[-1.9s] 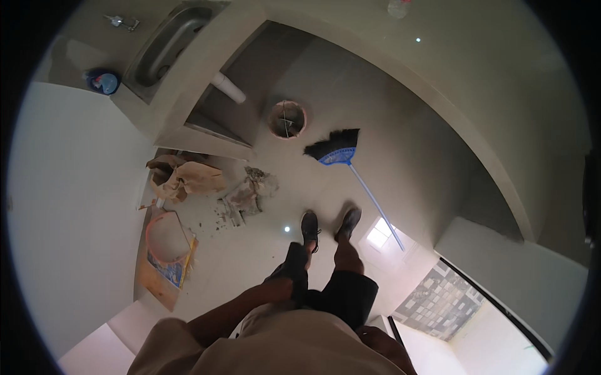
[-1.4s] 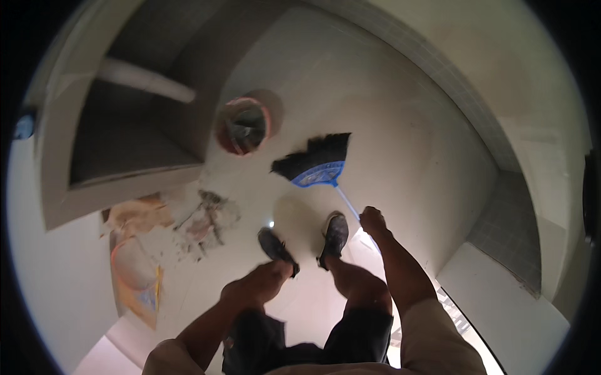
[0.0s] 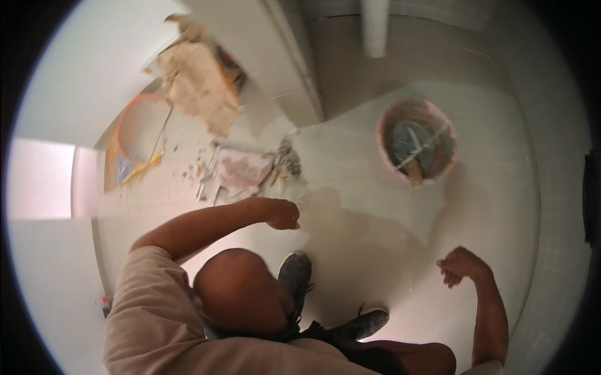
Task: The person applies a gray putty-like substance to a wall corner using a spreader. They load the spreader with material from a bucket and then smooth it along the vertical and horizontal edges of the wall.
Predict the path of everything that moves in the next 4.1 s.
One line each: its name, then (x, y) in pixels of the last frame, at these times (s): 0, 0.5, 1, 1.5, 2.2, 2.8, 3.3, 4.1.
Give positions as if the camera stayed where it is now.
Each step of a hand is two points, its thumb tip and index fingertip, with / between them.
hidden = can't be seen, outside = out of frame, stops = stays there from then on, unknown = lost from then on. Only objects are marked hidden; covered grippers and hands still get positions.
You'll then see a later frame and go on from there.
flat pink spreader coated with putty: (243, 171) (243, 171) (229, 181) (332, 209) (369, 212) (355, 199) (325, 197) (313, 171)
metal trowel with wooden handle: (412, 157) (412, 157) (409, 148) (416, 151) (426, 150) (414, 142) (418, 143) (406, 148)
left hand: (298, 228)/(288, 225) (236, 201)/(237, 206) (219, 191)/(219, 191) (317, 187)/(326, 179) (373, 188)/(381, 184) (357, 179)/(356, 173) (320, 169)/(324, 174) (298, 161)/(308, 151)
right hand: (440, 264)/(446, 275) (416, 186)/(417, 180) (414, 171)/(421, 169) (420, 164)/(424, 162) (433, 173)/(433, 171) (420, 159)/(419, 161) (420, 161)/(421, 161) (417, 164)/(416, 163)

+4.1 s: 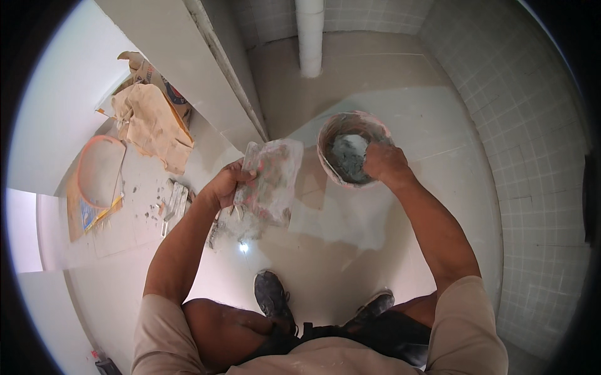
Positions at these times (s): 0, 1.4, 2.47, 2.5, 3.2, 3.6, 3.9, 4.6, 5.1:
flat pink spreader coated with putty: (270, 181) (272, 173) (295, 163) (298, 162) (324, 153) (321, 147) (316, 138) (335, 154) (329, 133)
metal trowel with wooden handle: (360, 147) (355, 146) (367, 153) (369, 152) (377, 171) (375, 171) (393, 178) (378, 171) (377, 173)
left hand: (255, 174)/(264, 163) (258, 168)/(268, 159) (280, 158)/(287, 148) (283, 157)/(290, 147) (304, 148)/(312, 140) (302, 143)/(308, 138) (296, 137)/(303, 128) (316, 146)/(326, 139) (309, 134)/(315, 125)
right hand: (372, 160)/(372, 160) (365, 156)/(365, 155) (388, 171)/(383, 174) (391, 172)/(385, 173) (384, 197)/(387, 178) (393, 207)/(393, 187) (403, 210)/(405, 194) (384, 199)/(388, 180) (382, 205)/(386, 188)

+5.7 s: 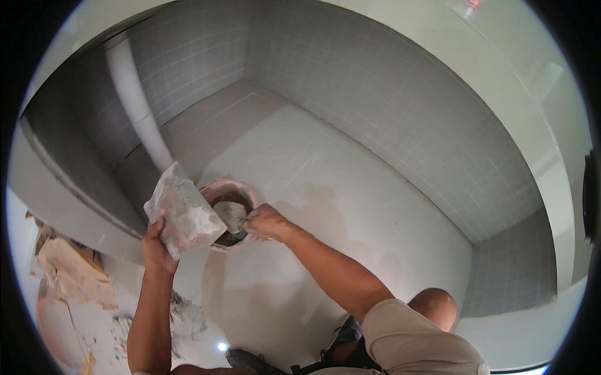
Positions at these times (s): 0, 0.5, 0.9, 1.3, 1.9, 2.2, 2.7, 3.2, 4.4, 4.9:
flat pink spreader coated with putty: (184, 212) (242, 190) (258, 187) (247, 180) (315, 128) (335, 89) (305, 95) (288, 82) (347, 87) (352, 99)
metal trowel with wooden handle: (234, 218) hidden hidden hidden (218, 242) stops
left hand: (161, 219)/(168, 204) (217, 194)/(222, 184) (227, 197)/(235, 191) (213, 192)/(221, 192) (108, 324)/(103, 314) (95, 329)/(95, 326) (103, 333)/(107, 332) stops
right hand: (243, 226)/(249, 227) (259, 246)/(260, 223) (246, 213)/(251, 205) (243, 197)/(239, 197) (298, 134)/(309, 126) (305, 89)/(325, 80) (274, 112)/(314, 87) (295, 95)/(292, 83) (332, 85)/(331, 78) (339, 101)/(345, 95)

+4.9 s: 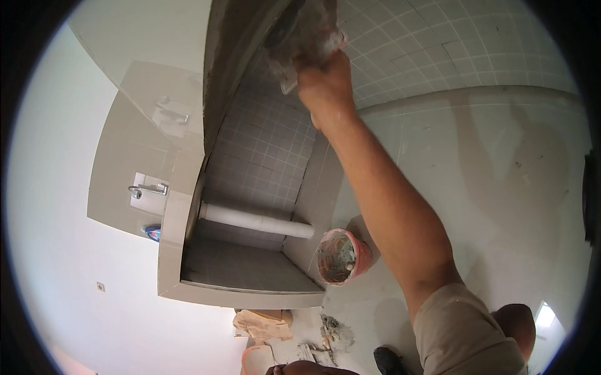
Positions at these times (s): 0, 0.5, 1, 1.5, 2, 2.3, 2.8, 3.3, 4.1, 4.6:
flat pink spreader coated with putty: (302, 37) (260, 68) (222, 111) (278, 123) (276, 70) (330, 26) (293, 64) (283, 54) (241, 85) (243, 160)
right hand: (293, 56)/(299, 42) (245, 101)/(246, 67) (221, 163)/(216, 104) (282, 138)/(280, 126) (311, 36)/(300, 36) outside (290, 77)/(294, 66) (272, 64)/(268, 57) (233, 121)/(236, 73) (240, 206)/(245, 169)

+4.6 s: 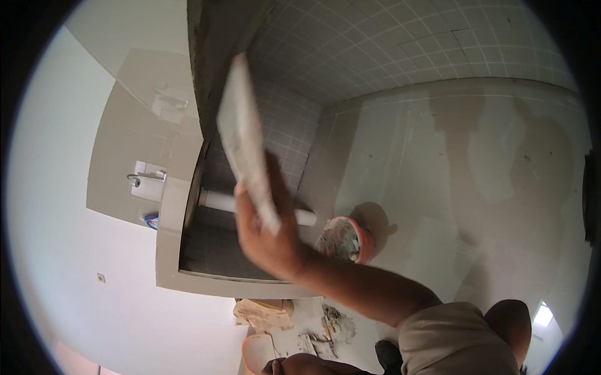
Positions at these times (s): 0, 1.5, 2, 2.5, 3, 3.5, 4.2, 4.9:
flat pink spreader coated with putty: (246, 136) (185, 124) (246, 113) (294, 74) (260, 56) (277, 108) (386, 1) outside
right hand: (242, 188)/(249, 147) (181, 189)/(193, 126) (253, 113)/(246, 104) (332, 54)/(319, 38) (205, 109)/(227, 65) (287, 108)/(281, 103) (412, 4)/outside outside

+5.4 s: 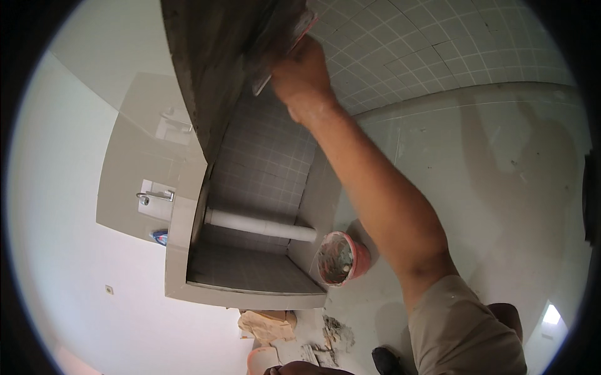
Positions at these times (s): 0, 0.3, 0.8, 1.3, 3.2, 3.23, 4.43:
flat pink spreader coated with putty: (277, 45) (242, 72) (260, 153) (255, 76) (293, 255) (293, 257) (292, 269)
metal trowel with wooden handle: (345, 262) (345, 262) (345, 262) (345, 262) hidden hidden (395, 253)
left hand: (274, 367)/(280, 366) (272, 368)/(278, 366) (274, 365)/(280, 363) (272, 372)/(279, 371) (316, 292)/(310, 271) (311, 289)/(309, 269) (270, 277)/(278, 267)
right hand: (267, 50)/(265, 39) (225, 104)/(228, 68) (242, 200)/(254, 163) (241, 98)/(246, 87) (301, 263)/(302, 241) (301, 264)/(300, 242) (401, 241)/(405, 245)

